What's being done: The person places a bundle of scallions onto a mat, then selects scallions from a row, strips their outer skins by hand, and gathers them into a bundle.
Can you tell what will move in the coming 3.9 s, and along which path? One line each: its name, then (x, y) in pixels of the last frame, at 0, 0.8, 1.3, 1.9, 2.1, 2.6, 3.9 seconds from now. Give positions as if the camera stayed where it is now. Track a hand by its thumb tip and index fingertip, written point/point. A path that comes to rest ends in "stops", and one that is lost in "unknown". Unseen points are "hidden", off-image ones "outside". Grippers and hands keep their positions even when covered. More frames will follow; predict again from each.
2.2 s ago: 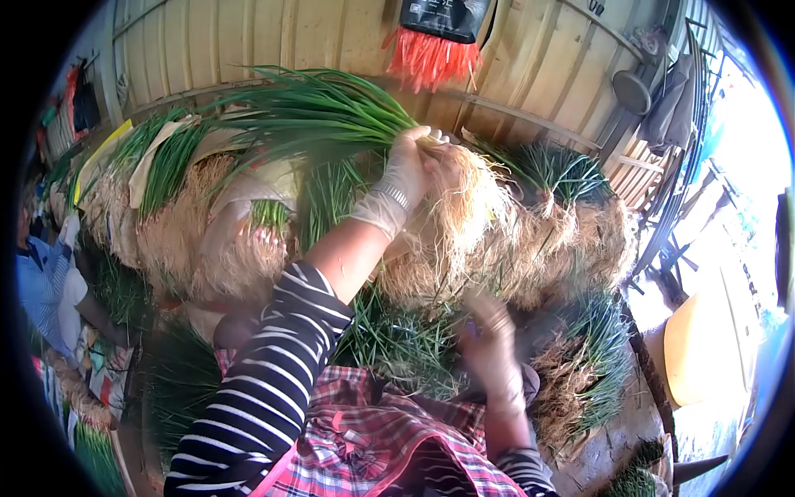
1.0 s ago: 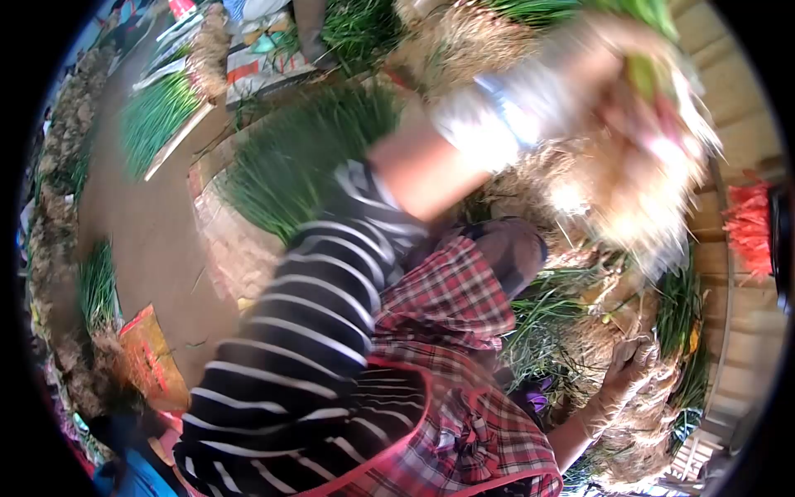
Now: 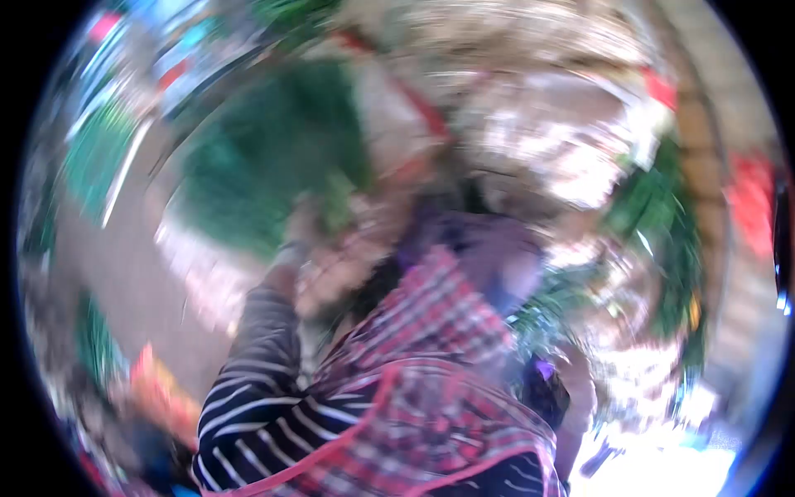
left hand: (333, 227)/(321, 194) (353, 208)/(353, 185) (586, 289)/(593, 283) (520, 264)/(522, 255) (529, 284)/(529, 276) (610, 425)/(630, 398) (617, 395)/(617, 388)
right hand: (560, 359)/(564, 347) (679, 339)/(684, 330) (636, 373)/(655, 363) (590, 419)/(592, 415) (591, 420)/(591, 415) (596, 428)/(611, 398) (622, 393)/(612, 351)

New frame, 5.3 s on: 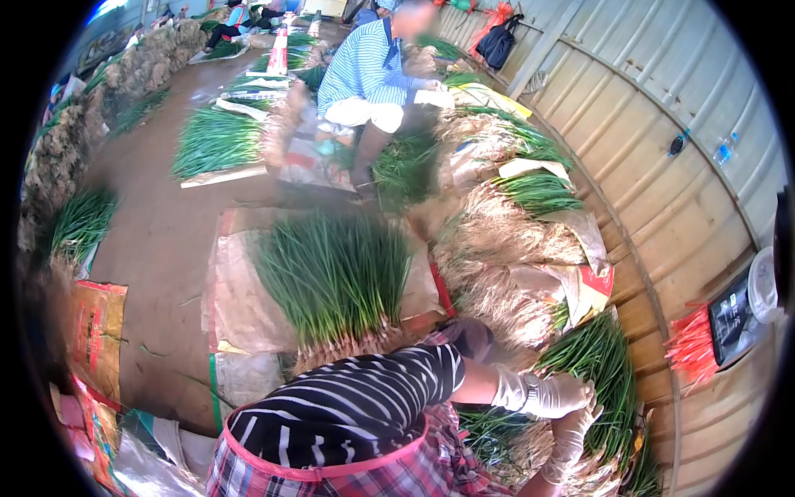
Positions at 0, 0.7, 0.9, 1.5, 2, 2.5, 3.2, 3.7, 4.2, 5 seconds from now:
bunch of green scallions: hidden hidden hidden (589, 374) (572, 377) (567, 369) (574, 359) (569, 356) (571, 354) (565, 361)
left hand: (573, 403)/(574, 400) (547, 435)/(561, 423) (569, 410)/(560, 415) (578, 380)/(574, 390) (569, 396)/(565, 408) (570, 383)/(565, 394) (569, 373)/(565, 382) (564, 371)/(561, 376) (564, 366)/(559, 379) (562, 376)/(555, 386)
right hand: (553, 402)/(579, 381) (589, 416)/(595, 417) (588, 413)/(585, 409) (564, 420)/(568, 412) (588, 417)/(586, 420) (597, 406)/(593, 411) (580, 376)/(599, 370) (571, 381)/(575, 378) (548, 373)/(557, 361) (613, 403)/(612, 405)

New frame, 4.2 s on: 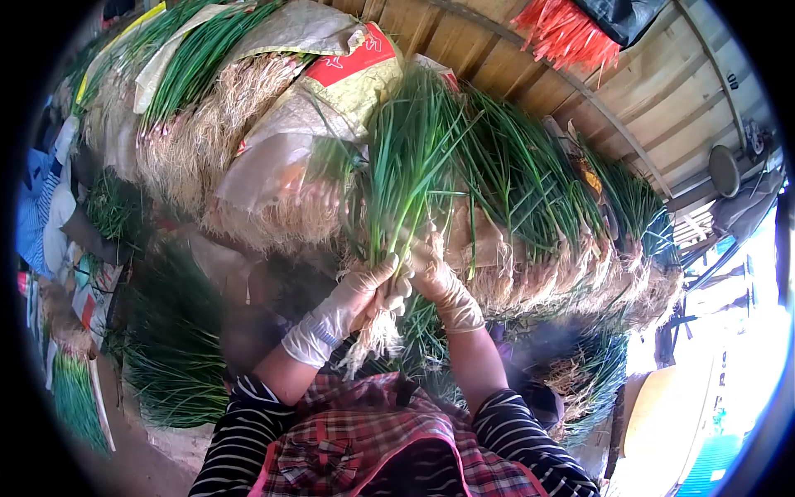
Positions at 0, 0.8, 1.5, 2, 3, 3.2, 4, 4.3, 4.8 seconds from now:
bunch of green scallions: (390, 224) (396, 231) (394, 211) (430, 225) (426, 229) (419, 225) (436, 236) (420, 233) (414, 239)
left hand: (395, 258)/(408, 274) (411, 260)/(418, 271) (416, 265)/(433, 261) (456, 267)/(462, 267) (441, 265)/(452, 278) (437, 257)/(445, 270) (452, 280)/(456, 278) (438, 272)/(439, 276) (424, 278)/(435, 283)
right hand: (393, 260)/(386, 237) (528, 201)/(528, 202) (451, 270)/(453, 262) (507, 266)/(510, 266) (462, 239)/(460, 229) (443, 284)/(440, 275) (453, 304)/(451, 286) (474, 252)/(469, 240) (432, 274)/(428, 267)

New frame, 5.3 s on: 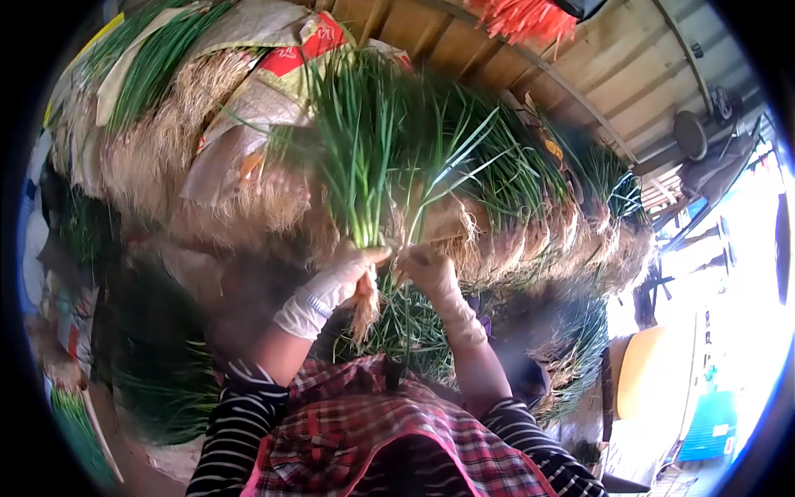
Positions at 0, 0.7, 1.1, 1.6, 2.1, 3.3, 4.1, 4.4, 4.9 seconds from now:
bunch of green scallions: (361, 205) (323, 174) (352, 197) (303, 156) (335, 175) (336, 207) (321, 199) (331, 206) (315, 196)
handful of loose scallions: hidden hidden (490, 167) (511, 161) (491, 130) hidden hidden hidden hidden
left hand: (390, 248)/(388, 246) (352, 211)/(360, 200) (384, 241)/(381, 222) (330, 196)/(337, 186) (368, 210)/(376, 199) (367, 245)/(369, 249) (343, 241)/(351, 238) (362, 254)/(357, 248) (338, 234)/(344, 224)
right hand: (401, 261)/(402, 257) (445, 227)/(448, 216) (394, 262)/(393, 251) (496, 177)/(520, 158) (508, 162)/(512, 146) (393, 211)/(393, 192) (353, 227)/(359, 192) (356, 203)/(346, 191) (457, 209)/(454, 192)

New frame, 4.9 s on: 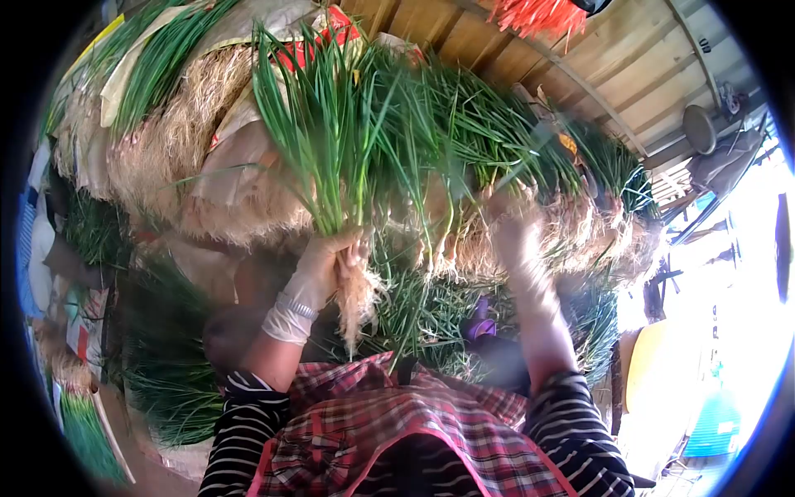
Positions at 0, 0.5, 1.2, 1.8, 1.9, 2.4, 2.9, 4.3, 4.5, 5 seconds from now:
bunch of green scallions: (335, 193) (324, 180) (376, 217) (338, 182) (346, 174) (371, 171) (376, 185) (337, 176) (351, 177) (359, 182)
left hand: (361, 232)/(366, 221) (343, 220)/(361, 197) (407, 262)/(403, 256) (374, 236)/(374, 206) (373, 230)/(383, 194) (390, 226)/(401, 217) (410, 235)/(411, 232) (354, 214)/(372, 203) (369, 220)/(391, 198) (391, 222)/(398, 204)
right hand: (482, 206)/(479, 189) (473, 196)/(474, 195) (421, 265)/(419, 259) (440, 216)/(441, 200) (485, 192)/(493, 178) (492, 167)/(492, 159) (459, 209)/(455, 206) (452, 245)/(452, 235) (434, 197)/(435, 190) (490, 187)/(488, 187)

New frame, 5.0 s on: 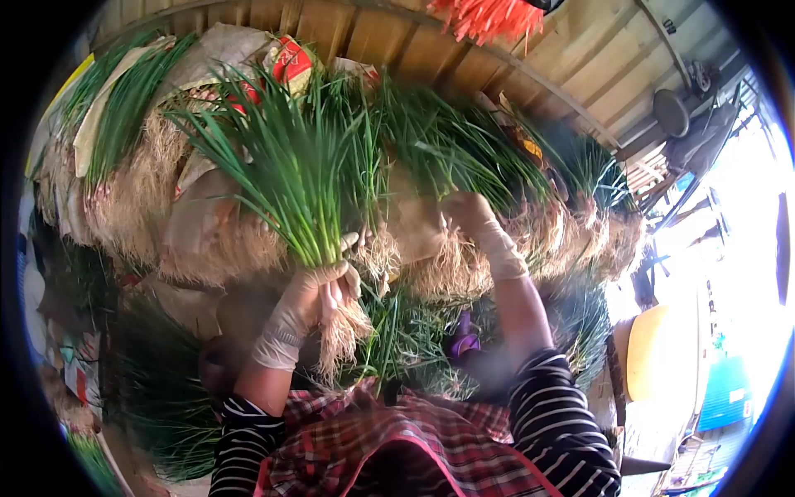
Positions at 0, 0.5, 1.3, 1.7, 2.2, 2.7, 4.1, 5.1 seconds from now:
bunch of green scallions: (311, 224) (314, 222) (305, 232) (316, 234) (258, 232) (325, 232) (342, 244) (291, 229)
left hand: (342, 262)/(353, 239) (348, 261)/(356, 240) (344, 273)/(352, 269) (348, 273)/(347, 270) (296, 269)/(304, 256) (354, 269)/(364, 265) (376, 284)/(380, 284) (320, 267)/(333, 245)
right hand: (451, 207)/(449, 207) (438, 213)/(442, 204) (356, 267)/(360, 219) (392, 209)/(386, 209) (408, 274)/(402, 262) (384, 274)/(379, 265) (410, 270)/(399, 258) (457, 257)/(461, 248)

